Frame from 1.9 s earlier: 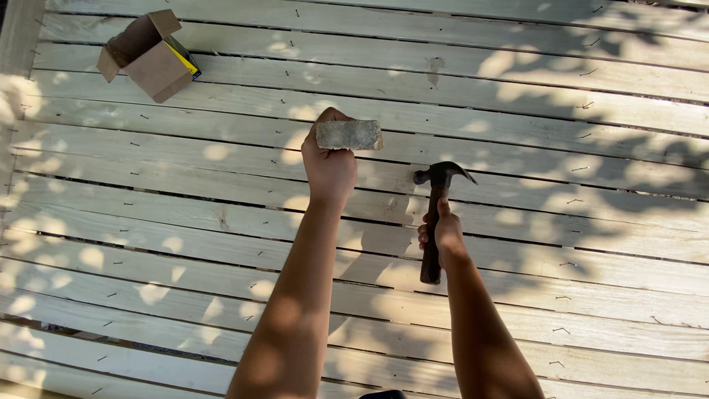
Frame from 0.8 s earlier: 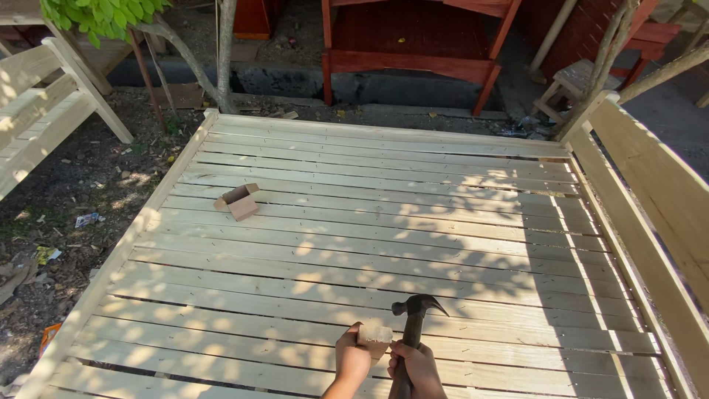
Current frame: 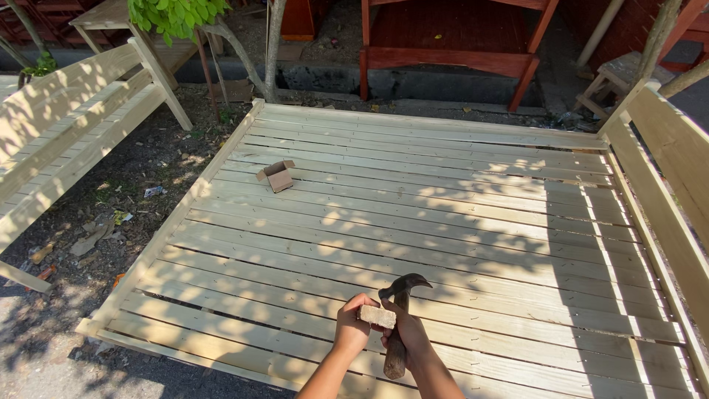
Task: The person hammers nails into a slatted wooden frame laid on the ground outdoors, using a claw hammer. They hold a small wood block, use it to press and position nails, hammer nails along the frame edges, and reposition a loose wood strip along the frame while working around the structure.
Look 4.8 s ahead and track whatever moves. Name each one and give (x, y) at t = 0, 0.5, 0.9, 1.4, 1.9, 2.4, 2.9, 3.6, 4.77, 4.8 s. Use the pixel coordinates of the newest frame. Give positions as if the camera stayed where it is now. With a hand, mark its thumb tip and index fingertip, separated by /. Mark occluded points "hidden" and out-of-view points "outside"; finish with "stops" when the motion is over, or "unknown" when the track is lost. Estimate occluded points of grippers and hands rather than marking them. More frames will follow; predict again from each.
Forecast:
claw hammer: (400, 319) (323, 311) (199, 330) (73, 325) (18, 293) (32, 251) (83, 208) (172, 149) (251, 147) (253, 148)
wedge-shaped wood block: (377, 317) (301, 317) (189, 337) (43, 340) outside (20, 245) (75, 208) (166, 144) (253, 146) (255, 146)
left hand: (370, 316)/(377, 312) (302, 318)/(294, 301) (189, 337)/(188, 328) (43, 344)/(44, 333) (0, 304)/outside (28, 243)/(24, 236) (76, 211)/(75, 203) (173, 151)/(179, 147) (251, 146)/(254, 153) (254, 147)/(256, 154)
right hand: (387, 299)/(383, 315) (306, 303)/(308, 316) (184, 323)/(183, 339) (57, 325)/(58, 338) (5, 291)/outside (32, 236)/(23, 245) (83, 200)/(75, 207) (172, 141)/(169, 149) (253, 141)/(250, 149) (255, 142)/(252, 150)

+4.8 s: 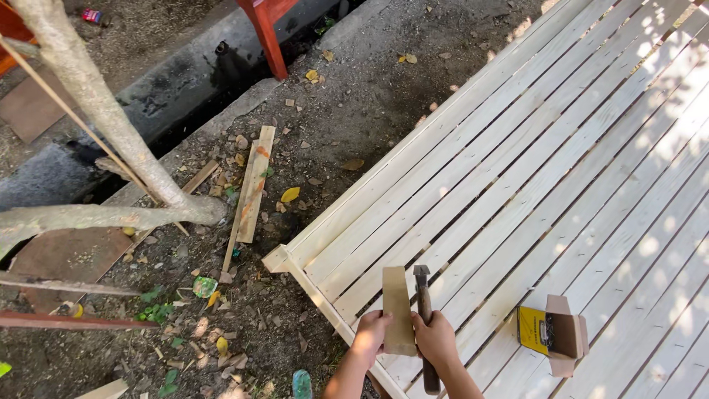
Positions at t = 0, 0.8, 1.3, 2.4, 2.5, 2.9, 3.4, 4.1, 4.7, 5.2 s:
claw hammer: (425, 324) (418, 303) (364, 308) (349, 312) (350, 315) (351, 315) (343, 251) (368, 300) (373, 309) (371, 314)
wedge-shaped wood block: (397, 311) (381, 269) (330, 253) (333, 230) (330, 229) (329, 233) (331, 231) (337, 241) stops
left hand: (390, 314)/(393, 314) (381, 280)/(367, 268) (317, 278)/(326, 248) (334, 230)/(327, 208) (332, 233)/(325, 212) (330, 232)/(330, 217) (343, 233)/(341, 224) (345, 254)/(341, 228) (340, 252)/(345, 228) (339, 248)/(344, 225)
right hand: (413, 312)/(420, 326) (401, 287)/(408, 308) (357, 293)/(357, 307) (335, 307)/(342, 311) (338, 310)/(344, 314) (339, 308)/(344, 315) (335, 245)/(344, 259) (369, 295)/(359, 303) (360, 298)/(359, 304) (355, 304)/(363, 305)

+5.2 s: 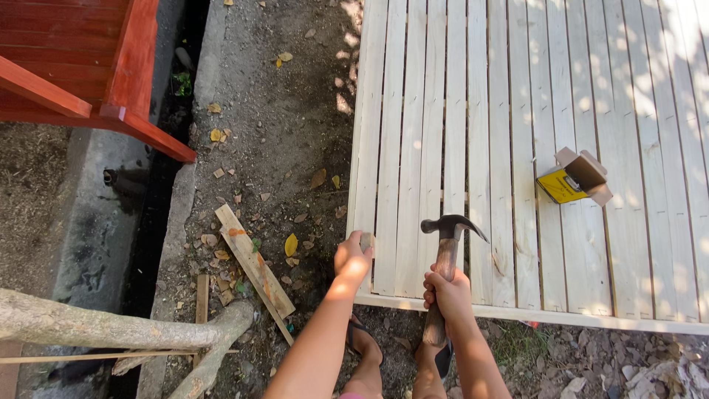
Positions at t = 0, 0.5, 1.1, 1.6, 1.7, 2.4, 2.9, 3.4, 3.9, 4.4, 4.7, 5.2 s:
claw hammer: (444, 272) (446, 283) (420, 290) (413, 288) (412, 284) (409, 283) (419, 275) (426, 298) (424, 297) (424, 297) (421, 291) (413, 292)
right hand: (427, 275)/(433, 270) (429, 294)/(434, 287) (418, 299)/(425, 295) (410, 294)/(419, 292) (410, 290)/(418, 289) (406, 288)/(417, 286) (410, 276)/(418, 284) (418, 305)/(426, 305) (417, 305)/(424, 304) (418, 305)/(426, 307) (421, 300)/(426, 296) (418, 297)/(417, 289)

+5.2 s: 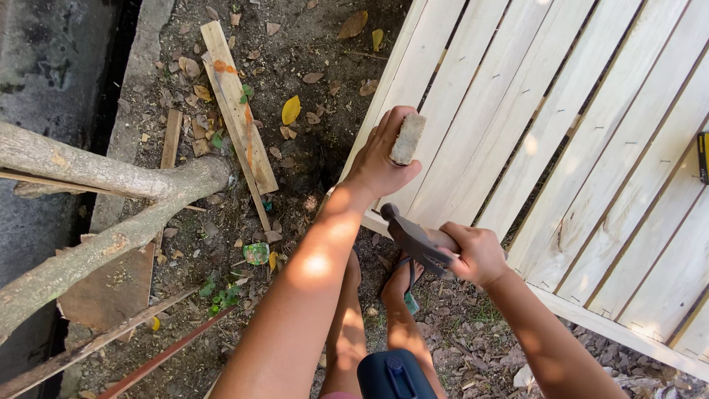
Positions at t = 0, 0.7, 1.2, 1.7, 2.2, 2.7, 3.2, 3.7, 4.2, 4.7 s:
claw hammer: (434, 241) (434, 221) (431, 220) (436, 232) (428, 225) (462, 253) (465, 249) (447, 315) (445, 302) (498, 228)
wedge-shaped wood block: (408, 140) (411, 136) (410, 134) (407, 127) (409, 136) (397, 136) (414, 173) (420, 196) (425, 190) (450, 175)
left hand: (412, 161)/(411, 117) (417, 158)/(414, 113) (415, 154)/(413, 111) (414, 150)/(412, 106) (414, 156)/(413, 114) (394, 159)/(391, 112) (411, 192)/(417, 155) (425, 215)/(432, 182) (433, 209)/(435, 170) (460, 193)/(467, 146)
right hand: (439, 250)/(441, 237) (435, 227)/(449, 228) (425, 226)/(436, 223) (425, 236)/(436, 226) (423, 230)/(443, 232) (466, 246)/(450, 268) (467, 254)/(448, 269) (439, 317)/(448, 303) (438, 308)/(437, 292) (467, 239)/(471, 238)

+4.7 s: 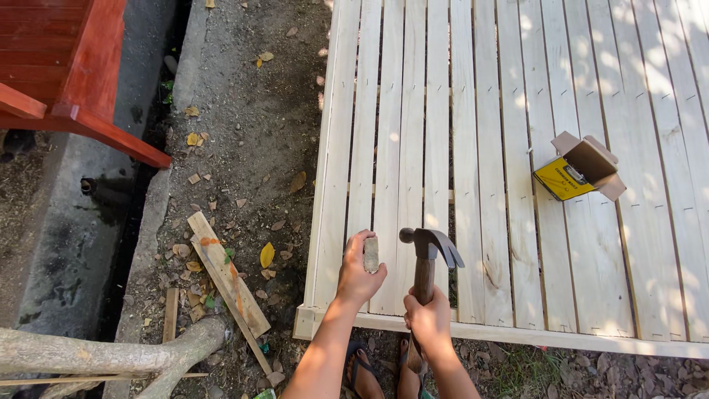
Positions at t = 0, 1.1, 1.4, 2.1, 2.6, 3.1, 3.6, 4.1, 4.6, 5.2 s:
claw hammer: (424, 279) (438, 249) (457, 252) (430, 313) (421, 314) (427, 316) (433, 311) (444, 304) (433, 313) (439, 318)
wedge-shaped wood block: (371, 254) (369, 235) (367, 247) (363, 251) (365, 249) (365, 245) (365, 241) (357, 248) (351, 262) (371, 286)
left hand: (383, 263)/(372, 231) (381, 248)/(364, 215) (378, 261)/(362, 227) (374, 262)/(365, 234) (373, 259)/(366, 230) (374, 258)/(365, 228) (373, 254)/(365, 224) (367, 259)/(358, 231) (358, 277)/(342, 249) (378, 301)/(368, 272)
right hand: (407, 296)/(410, 294) (418, 260)/(421, 261) (435, 267)/(440, 267) (424, 315)/(435, 327) (420, 320)/(433, 313) (430, 321)/(433, 310) (436, 317)/(435, 305) (436, 297)/(442, 316) (419, 319)/(421, 314) (424, 325)/(429, 317)

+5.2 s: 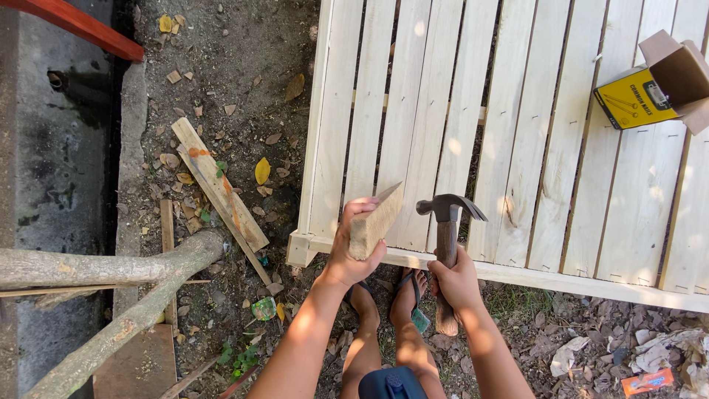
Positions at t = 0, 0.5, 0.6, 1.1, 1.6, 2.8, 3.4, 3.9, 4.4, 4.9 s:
claw hammer: (446, 255) (484, 260) (501, 289) (466, 292) (512, 269) (471, 249) (494, 184) stops
wedge-shaped wood block: (374, 223) (422, 235) (422, 222) (424, 193) (419, 210) (396, 222) (322, 165) (346, 186) (362, 186) (373, 201)
left hand: (381, 240)/(373, 206) (433, 247)/(426, 215) (434, 238)/(421, 203) (437, 231)/(416, 189) (433, 220)/(422, 204) (411, 241)/(395, 221) (303, 174)/(307, 172) (325, 202)/(329, 193) (355, 195)/(348, 189) (380, 213)/(373, 201)
right hand: (429, 262)/(436, 254) (461, 277)/(465, 275) (468, 304)/(468, 292) (453, 315)/(461, 295) (484, 293)/(483, 290) (457, 254)/(458, 266) (467, 187)/(493, 160) (405, 202)/(450, 176) (410, 202)/(454, 177) (404, 200)/(450, 174)

